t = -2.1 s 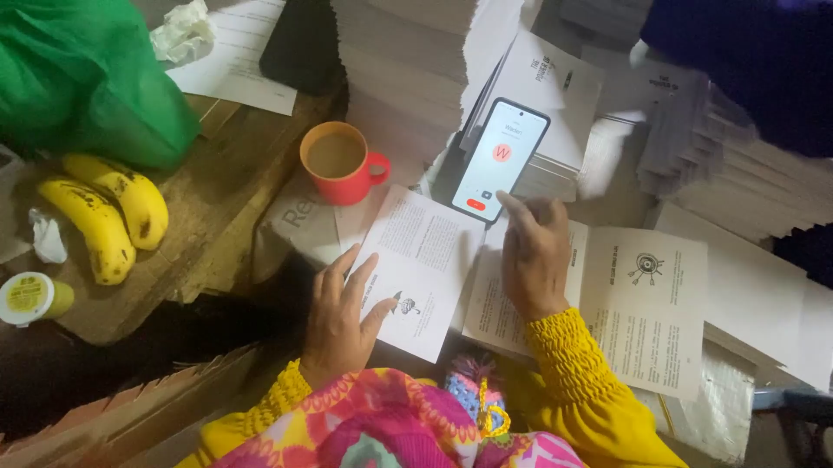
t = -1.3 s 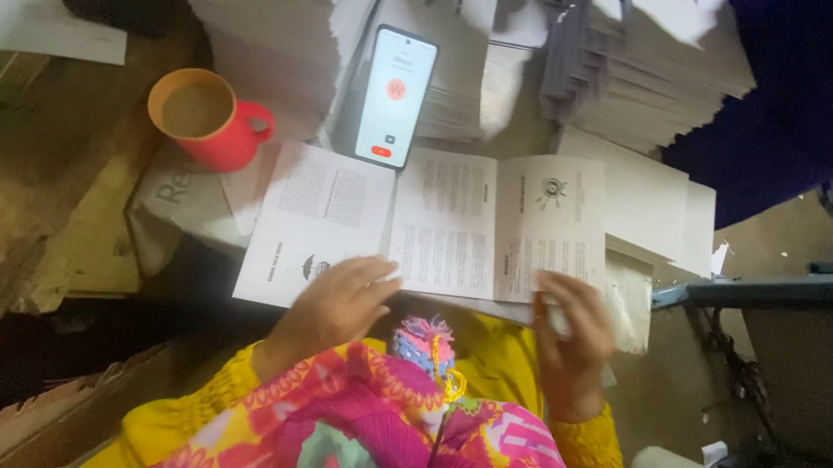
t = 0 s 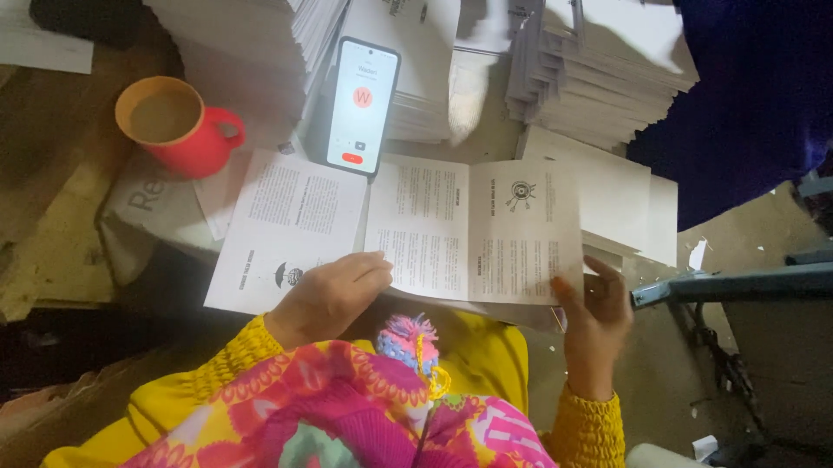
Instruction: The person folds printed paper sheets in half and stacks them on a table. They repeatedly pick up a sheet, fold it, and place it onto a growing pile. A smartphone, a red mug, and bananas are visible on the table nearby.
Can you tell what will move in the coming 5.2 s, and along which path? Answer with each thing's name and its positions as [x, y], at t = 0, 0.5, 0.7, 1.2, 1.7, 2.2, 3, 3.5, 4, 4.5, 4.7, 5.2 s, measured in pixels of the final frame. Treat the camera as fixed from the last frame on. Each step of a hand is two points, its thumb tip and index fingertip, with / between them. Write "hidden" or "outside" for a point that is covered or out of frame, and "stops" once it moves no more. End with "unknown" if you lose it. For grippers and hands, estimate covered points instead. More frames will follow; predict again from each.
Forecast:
printed sheet with "The Power of" title page: [471, 230] [490, 231] [484, 239] [475, 252] [466, 243] [455, 236] [456, 233] [455, 229] stops
left hand: [391, 304]/[391, 280] [379, 276]/[391, 240] [380, 269]/[376, 223] [398, 273]/[402, 225] [430, 313]/[448, 263] [437, 317]/[441, 280] [434, 311]/[431, 250] [442, 311]/[434, 244] [444, 311]/[431, 244] [444, 310]/[431, 243] [445, 307]/[428, 242] [439, 309]/[434, 244]
right hand: [554, 275]/[580, 256] [568, 289]/[599, 274] [560, 303]/[585, 287] [549, 314]/[567, 293] [549, 264]/[517, 251] [466, 263]/[495, 232] [462, 263]/[488, 238] [461, 260]/[488, 235] [463, 262]/[491, 236] [462, 263]/[489, 239] [464, 265]/[490, 242] [465, 273]/[502, 230]

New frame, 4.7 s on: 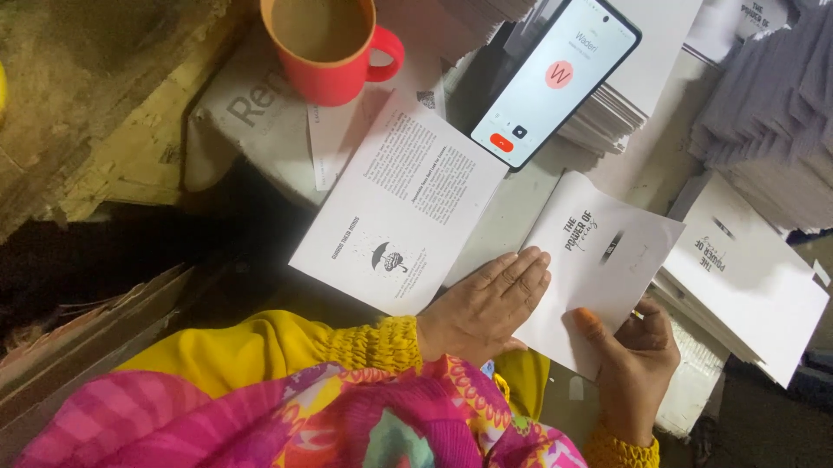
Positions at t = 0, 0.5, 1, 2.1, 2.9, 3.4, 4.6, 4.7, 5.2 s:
printed sheet with "The Power of" title page: [596, 270] [590, 269] [596, 275] [591, 275] [590, 274] [602, 269] [597, 253] [596, 256] [608, 256]
left hand: [533, 345]/[551, 275] [525, 344]/[554, 278] [530, 329]/[554, 283] [511, 314]/[550, 277] [515, 315]/[551, 285] [523, 318]/[535, 285] [516, 306]/[526, 281] [517, 305]/[531, 278] [515, 294]/[545, 267]
right hand: [580, 315]/[618, 300] [578, 326]/[637, 290] [576, 342]/[643, 303] [573, 345]/[632, 300] [576, 340]/[636, 304] [546, 322]/[554, 270] [547, 216]/[546, 189] [544, 226]/[543, 198] [508, 292]/[529, 253]

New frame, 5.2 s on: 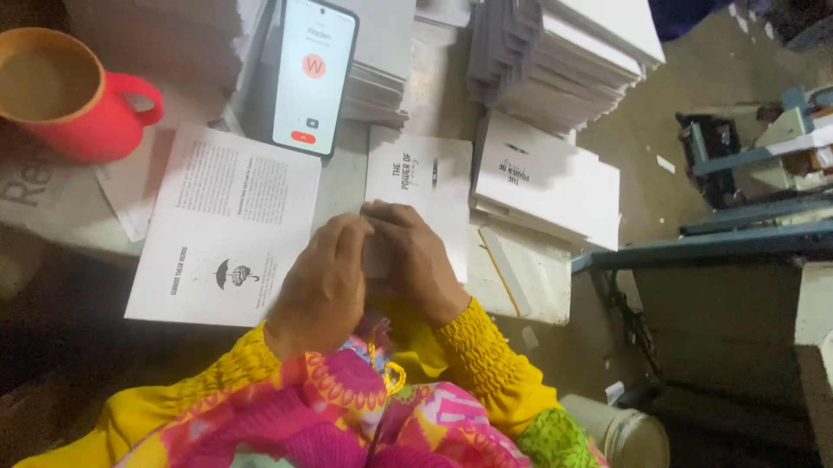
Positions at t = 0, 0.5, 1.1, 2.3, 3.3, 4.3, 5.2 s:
printed sheet with "The Power of" title page: [419, 202] [418, 206] [425, 202] [418, 216] [417, 224] [412, 222] [405, 208]
flat wooden creasing stick: [504, 273] [504, 273] [504, 273] [504, 273] [487, 258] [382, 241] [395, 192]
left hand: [361, 263]/[374, 230] [368, 244]/[376, 219] [362, 252]/[377, 222] [373, 273]/[385, 239] [370, 299]/[377, 280] [373, 298]/[370, 280] [375, 283]/[371, 268]
right hand: [358, 265]/[358, 224] [333, 329]/[338, 289] [355, 304]/[368, 256] [405, 163]/[386, 145] [490, 264]/[496, 248] [366, 243]/[363, 238] [397, 185]/[393, 171]

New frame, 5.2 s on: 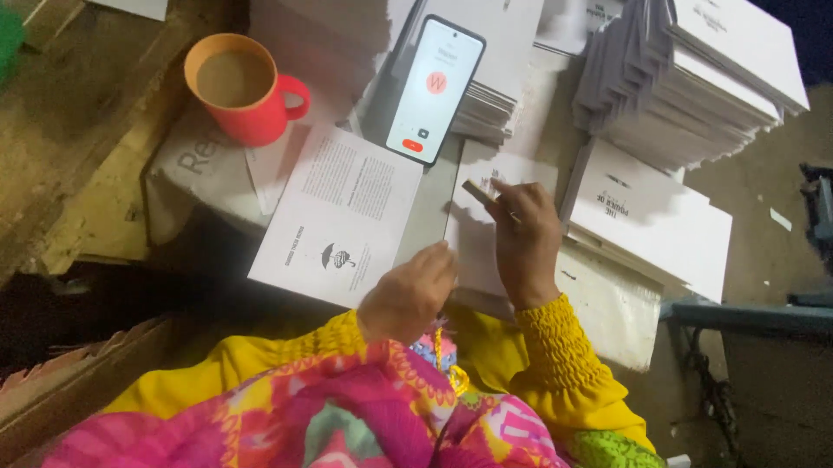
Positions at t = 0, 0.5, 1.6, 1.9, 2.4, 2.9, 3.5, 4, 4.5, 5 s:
printed sheet with "The Power of" title page: [497, 221] [500, 209] [498, 221] [499, 220] [499, 256] [546, 264] [532, 245] [506, 261] [667, 253] [653, 261]
printed sheet with umbrella illustration: [338, 217] [338, 217] [338, 217] [338, 217] [338, 217] [338, 217] [347, 219] [355, 245] [300, 214] [325, 228]
flat wooden creasing stick: [489, 204] [471, 219] [608, 300] stops
left hand: [456, 288]/[454, 272] [436, 238]/[462, 189] [451, 275]/[439, 220] [474, 276]/[448, 225] [456, 314]/[466, 269] [413, 286]/[417, 241] [278, 247]/[279, 246] [284, 290]/[284, 261] [246, 252]/[236, 229] [292, 289]/[269, 231]
right hand: [494, 197]/[494, 183] [475, 224]/[467, 215] [543, 287]/[543, 274] [522, 298]/[525, 273] [568, 318]/[593, 275] [586, 326]/[589, 324] [543, 298]/[549, 291] [531, 309]/[532, 303] [699, 311]/[717, 296] [723, 300]/[722, 300]

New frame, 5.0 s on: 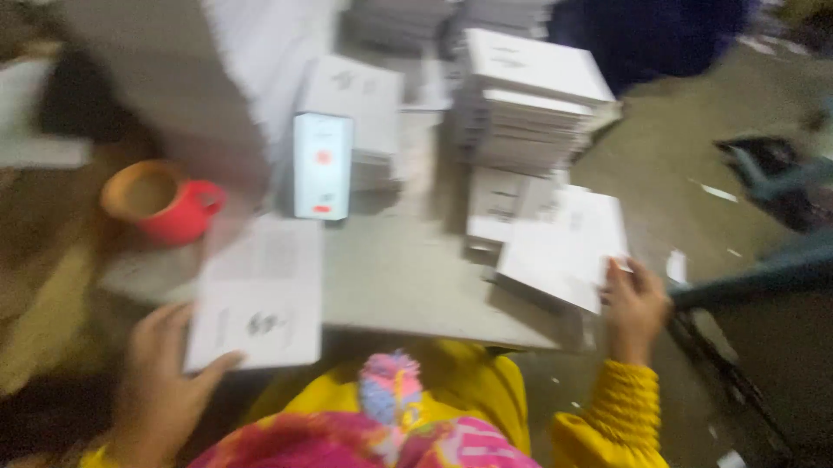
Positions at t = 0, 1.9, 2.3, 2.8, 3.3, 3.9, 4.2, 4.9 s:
printed sheet with umbrella illustration: [258, 294] [347, 249] [362, 250] [356, 251] [351, 250] [357, 253] [359, 253] [365, 264]
left hand: [234, 356]/[202, 307] [297, 286]/[308, 313] [334, 297]/[330, 285] [334, 296]/[311, 273] [328, 301]/[299, 319] [324, 301]/[290, 265] [327, 296]/[300, 241] [339, 298]/[323, 314]
right hand: [615, 259]/[618, 260] [402, 321]/[400, 290] [379, 331]/[364, 292] [359, 327]/[345, 285] [368, 261]/[359, 227] [353, 297]/[351, 248] [357, 349]/[340, 301] [416, 286]/[395, 270]

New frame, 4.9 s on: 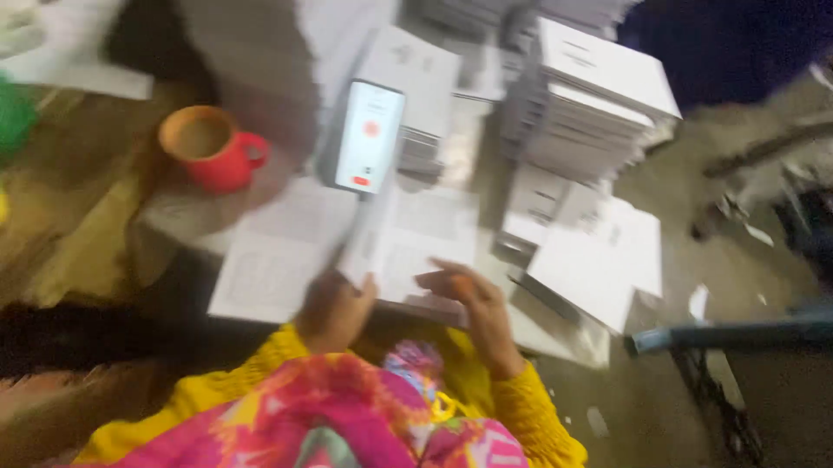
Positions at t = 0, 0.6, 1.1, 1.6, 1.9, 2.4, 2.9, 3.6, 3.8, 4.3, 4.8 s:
printed sheet with umbrella illustration: [397, 247] [446, 234] [446, 240] [447, 236] [448, 235] [449, 235] [450, 236] [442, 231] [441, 228] [443, 232] [434, 226]
left hand: [369, 275]/[352, 288] [419, 289]/[420, 264] [403, 282]/[416, 255] [407, 288]/[426, 264] [407, 296]/[429, 274] [410, 302]/[433, 281] [417, 314]/[437, 295] [422, 320]/[435, 298] [423, 322]/[431, 304] [422, 316]/[428, 301] [418, 313]/[420, 306]
right hand: [454, 277]/[433, 257] [449, 258]/[473, 236] [447, 262]/[472, 241] [453, 278]/[479, 244] [453, 276]/[481, 242] [453, 278]/[482, 240] [452, 279]/[483, 240] [414, 275]/[402, 245] [403, 266]/[389, 242] [410, 208]/[399, 188] [397, 262]/[384, 247]

